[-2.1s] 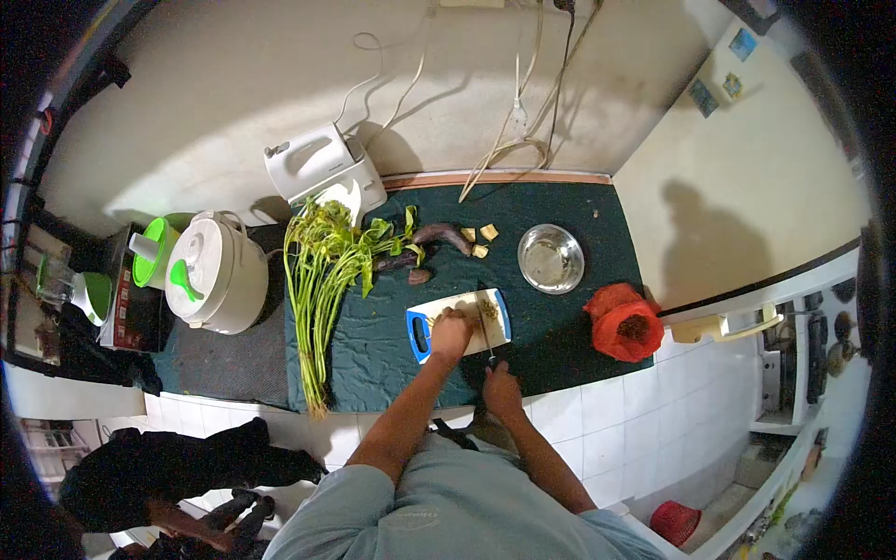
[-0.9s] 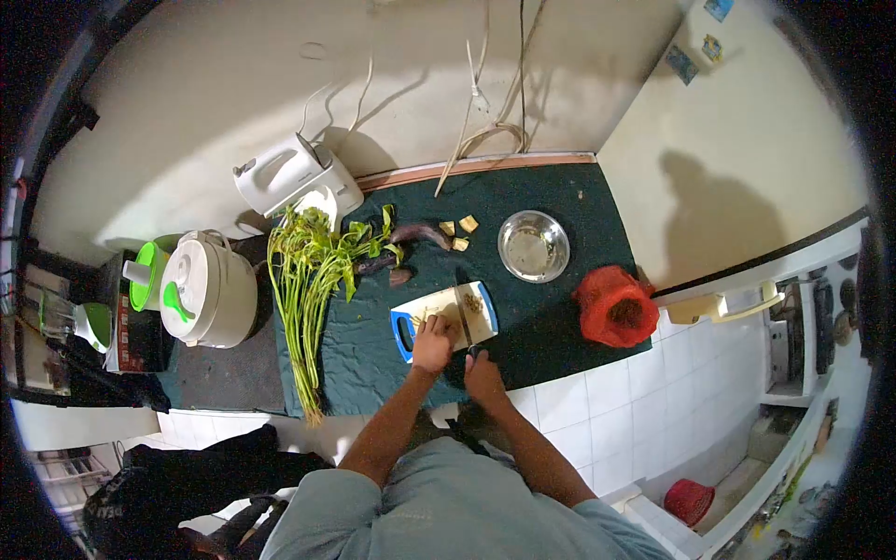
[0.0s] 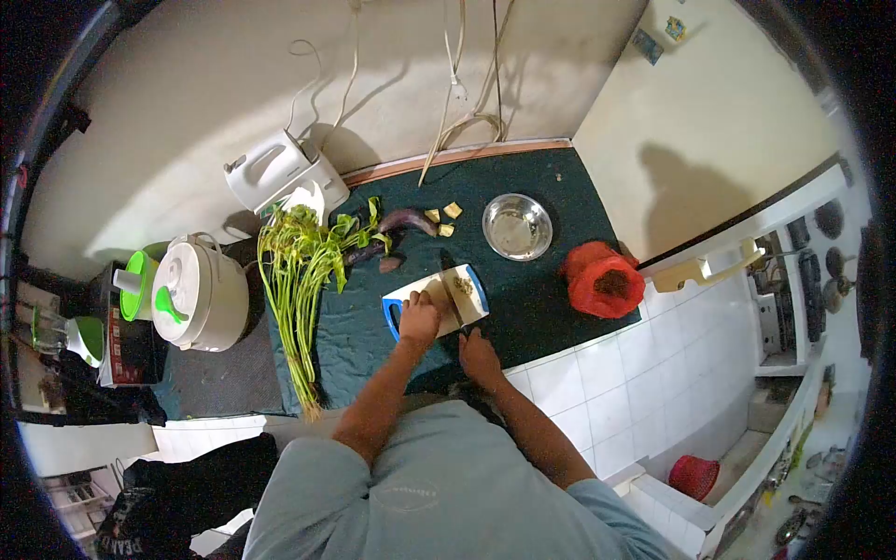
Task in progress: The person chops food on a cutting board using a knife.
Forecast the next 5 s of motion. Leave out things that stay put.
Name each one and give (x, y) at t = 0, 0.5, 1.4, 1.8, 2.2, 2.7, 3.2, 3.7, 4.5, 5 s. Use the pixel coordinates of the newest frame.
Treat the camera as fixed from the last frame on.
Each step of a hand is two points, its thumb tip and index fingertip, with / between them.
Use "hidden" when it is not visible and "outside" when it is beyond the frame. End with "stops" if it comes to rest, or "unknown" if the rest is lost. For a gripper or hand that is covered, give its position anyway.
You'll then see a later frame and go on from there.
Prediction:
piece of ginger: (433, 298) (430, 299) (417, 309) (426, 288) (429, 292) (433, 298) (431, 298) stops
left hand: (439, 313)/(436, 306) (431, 316)/(432, 308) (412, 300)/(413, 294) (423, 297)/(423, 290) (426, 303)/(428, 298) (430, 306)/(434, 301) (428, 311)/(431, 307) (429, 299)/(427, 298) (427, 311)/(430, 304) (424, 311)/(430, 303)
right hand: (463, 335)/(474, 339) (455, 335)/(468, 337) (460, 354)/(475, 355) (465, 351)/(479, 354) (455, 340)/(470, 343) (448, 349)/(461, 350) (450, 346)/(463, 348) (446, 339)/(461, 342) stops

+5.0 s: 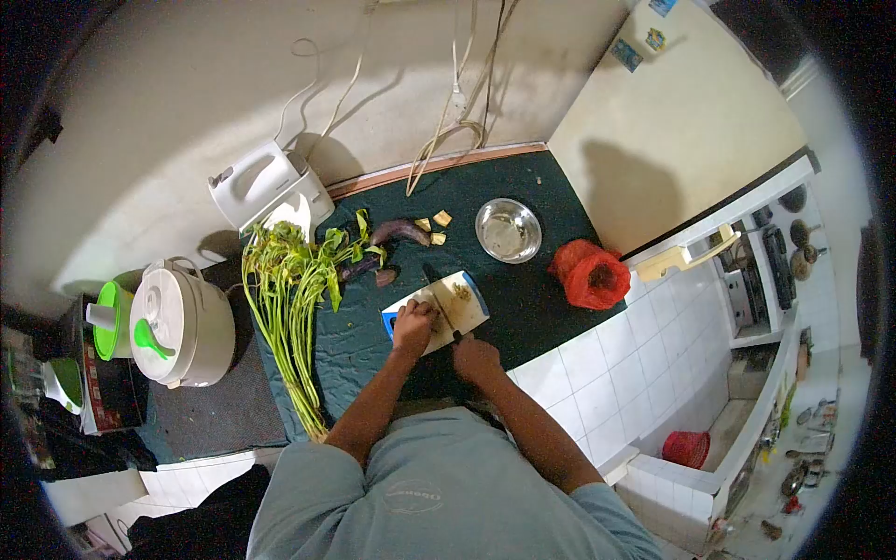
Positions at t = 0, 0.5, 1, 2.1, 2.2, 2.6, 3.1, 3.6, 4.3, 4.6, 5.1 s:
kitchen knife with black handle: (442, 309) (441, 310) (442, 321) (460, 321) (455, 322) (454, 322) (454, 320) (449, 313) stops
left hand: (430, 321)/(435, 313) (426, 334)/(431, 323) (414, 318)/(413, 315) (439, 318)/(441, 312) (440, 321)/(441, 314) (438, 322)/(441, 313) (436, 320)/(438, 314) stops

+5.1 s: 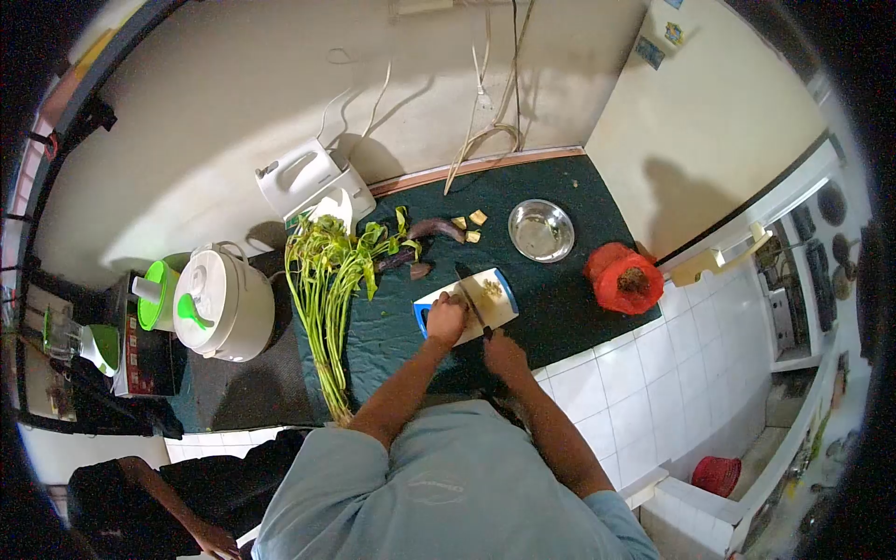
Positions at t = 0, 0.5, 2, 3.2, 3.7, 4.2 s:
kitchen knife with black handle: (473, 305) (472, 308) (492, 324) (480, 305) (475, 305) (471, 300)
right hand: (486, 341)/(498, 340) (484, 342)/(495, 344) (502, 357)/(516, 356) (485, 339)/(497, 341) (484, 340)/(495, 342) (482, 333)/(495, 334)

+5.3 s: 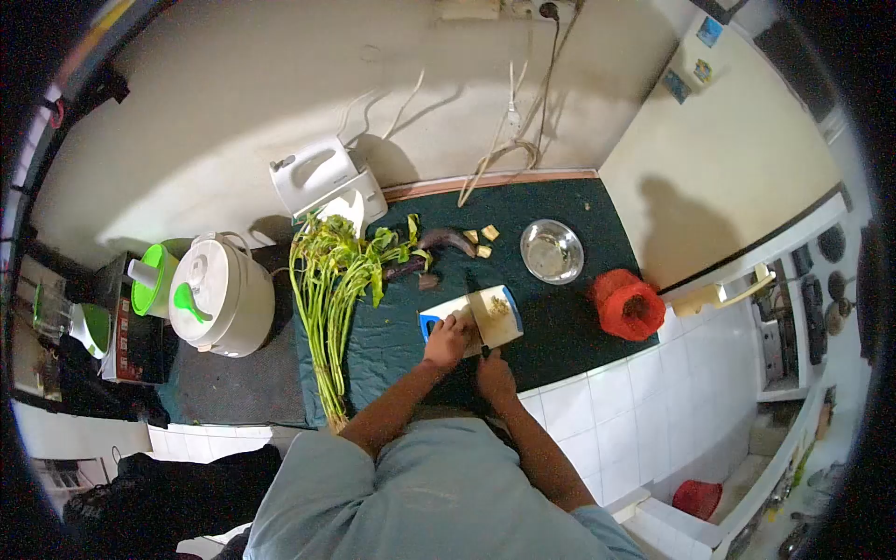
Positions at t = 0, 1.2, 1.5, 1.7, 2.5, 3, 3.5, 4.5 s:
kitchen knife with black handle: (477, 322) (516, 354) (519, 347) (512, 346) (497, 353) (493, 370) (503, 353) (497, 334)
piece of ginger: (466, 321) hidden hidden (455, 331) (455, 331) (451, 333) (456, 326) (469, 313)
left hand: (464, 339)/(467, 332) (479, 326)/(497, 313) (481, 327)/(503, 310) (484, 351)/(511, 333) (462, 313)/(463, 307) (446, 330)/(447, 323) (455, 323)/(456, 315) (469, 323)/(470, 320)
right hand: (482, 358)/(493, 361) (537, 395)/(549, 393) (525, 388)/(532, 390) (516, 376)/(515, 388) (508, 399)/(517, 407) (505, 405)/(518, 412) (516, 396)/(525, 396) (509, 375)/(521, 381)

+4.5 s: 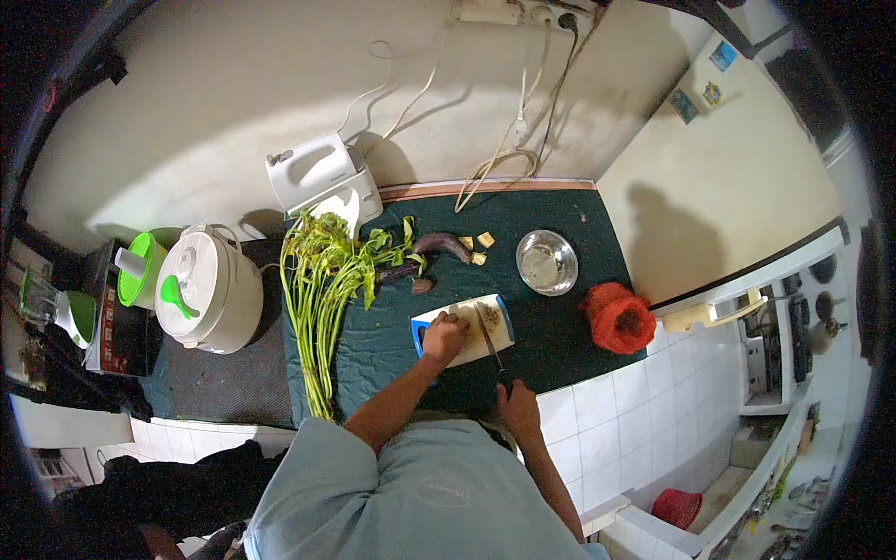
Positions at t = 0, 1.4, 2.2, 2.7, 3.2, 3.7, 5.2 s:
kitchen knife with black handle: (490, 344) (475, 333) (472, 333) (469, 337) stops
right hand: (501, 386)/(512, 392) (472, 376)/(485, 379) (473, 371)/(486, 375) (470, 376)/(483, 380) (471, 375)/(485, 377) stops

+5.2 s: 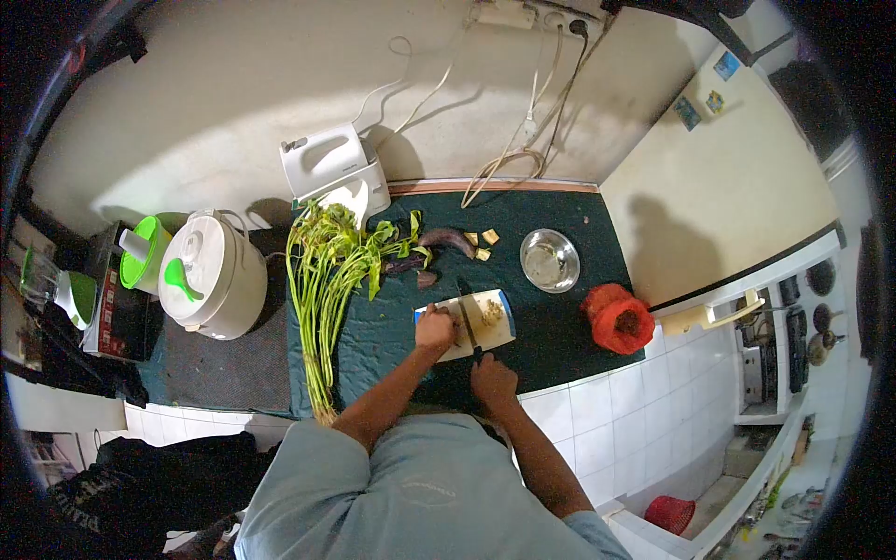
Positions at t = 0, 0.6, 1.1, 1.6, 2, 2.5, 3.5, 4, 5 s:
kitchen knife with black handle: (468, 325) (464, 330) (464, 324) (463, 321) (472, 329) (481, 340) (489, 340) (482, 336) (476, 322)
left hand: (457, 327)/(450, 321) (456, 329)/(455, 322) (454, 328)/(452, 326) (454, 327)/(452, 325) (461, 326)/(459, 320) (442, 317)/(442, 311) (444, 318)/(446, 314) (461, 325)/(461, 322) (459, 323)/(461, 320)
right hand: (474, 366)/(487, 365) (472, 370)/(485, 371) (471, 363)/(485, 361) (471, 363)/(484, 363) (478, 368)/(491, 369) (489, 377)/(503, 376) (493, 382)/(507, 378) (485, 367)/(498, 369) (474, 362)/(486, 360)

